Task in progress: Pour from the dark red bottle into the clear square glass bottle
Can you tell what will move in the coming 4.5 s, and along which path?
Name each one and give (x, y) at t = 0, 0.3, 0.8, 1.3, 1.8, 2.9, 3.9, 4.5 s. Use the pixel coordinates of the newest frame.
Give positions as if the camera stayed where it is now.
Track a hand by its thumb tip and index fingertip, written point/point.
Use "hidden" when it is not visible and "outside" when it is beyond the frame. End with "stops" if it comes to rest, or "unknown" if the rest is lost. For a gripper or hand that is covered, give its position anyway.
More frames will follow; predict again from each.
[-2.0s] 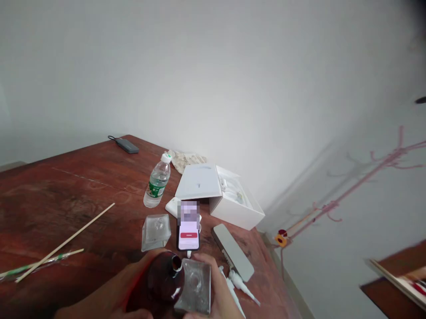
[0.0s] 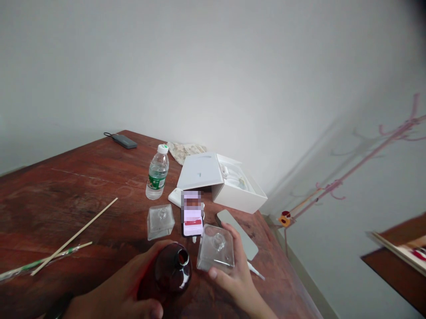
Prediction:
clear square glass bottle: (216, 251) (212, 253) (210, 254) (211, 254) (210, 253) (210, 247) (205, 249) (205, 251)
right hand: (209, 272)/(220, 225) (204, 276)/(215, 226) (203, 280)/(211, 229) (201, 283)/(210, 228) (203, 279)/(212, 226) (202, 265)/(212, 221) (196, 277)/(207, 224) (196, 279)/(207, 225)

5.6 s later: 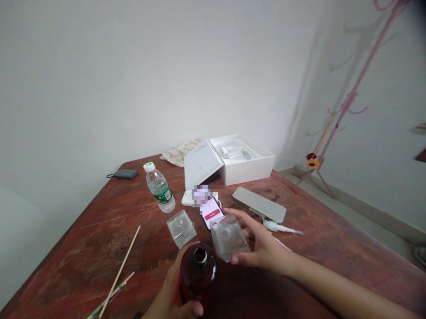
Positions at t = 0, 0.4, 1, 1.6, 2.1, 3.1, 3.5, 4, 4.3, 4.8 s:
dark red bottle: (198, 273) (200, 280) (201, 277) (199, 277) (200, 277) (196, 282) (194, 284) (195, 285) (196, 279) (204, 282)
clear square glass bottle: (230, 238) (235, 229) (239, 223) (237, 224) (238, 225) (242, 218) (241, 232) (247, 228) stops
left hand: (196, 318)/(201, 249) outside/(201, 252) outside/(209, 252) outside/(209, 251) outside/(206, 250) unknown
right hand: (230, 266)/(222, 213) (232, 251)/(235, 207) (235, 236)/(241, 203) (236, 238)/(239, 204) (238, 241)/(240, 205) (239, 232)/(245, 201) (254, 257)/(236, 209) (263, 236)/(242, 209) (262, 226)/(237, 208) (263, 224)/(240, 210)

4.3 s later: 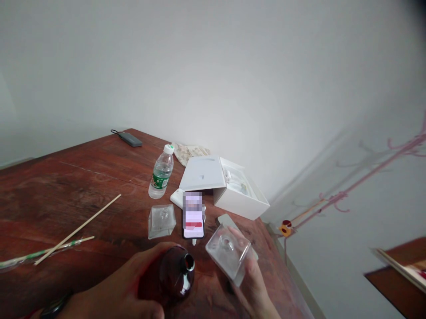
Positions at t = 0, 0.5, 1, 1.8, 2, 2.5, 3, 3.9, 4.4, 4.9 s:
clear square glass bottle: (229, 253) (228, 254) (227, 254) (222, 261) (223, 263) (225, 261) (225, 262) (226, 262) (228, 261) (223, 255)
left hand: outside/(189, 258) outside/(180, 254) outside/(191, 255) outside/(195, 251) outside/(191, 244) outside/(184, 250) (174, 316)/(185, 247) outside/(190, 250) outside/(180, 252) outside/(181, 252)
right hand: (250, 260)/(225, 231) (249, 259)/(226, 235) (249, 259)/(225, 235) (237, 290)/(226, 235) (239, 292)/(227, 237) (243, 287)/(229, 237) (240, 291)/(228, 235) (241, 288)/(226, 230) (239, 290)/(229, 229) (233, 284)/(227, 223)

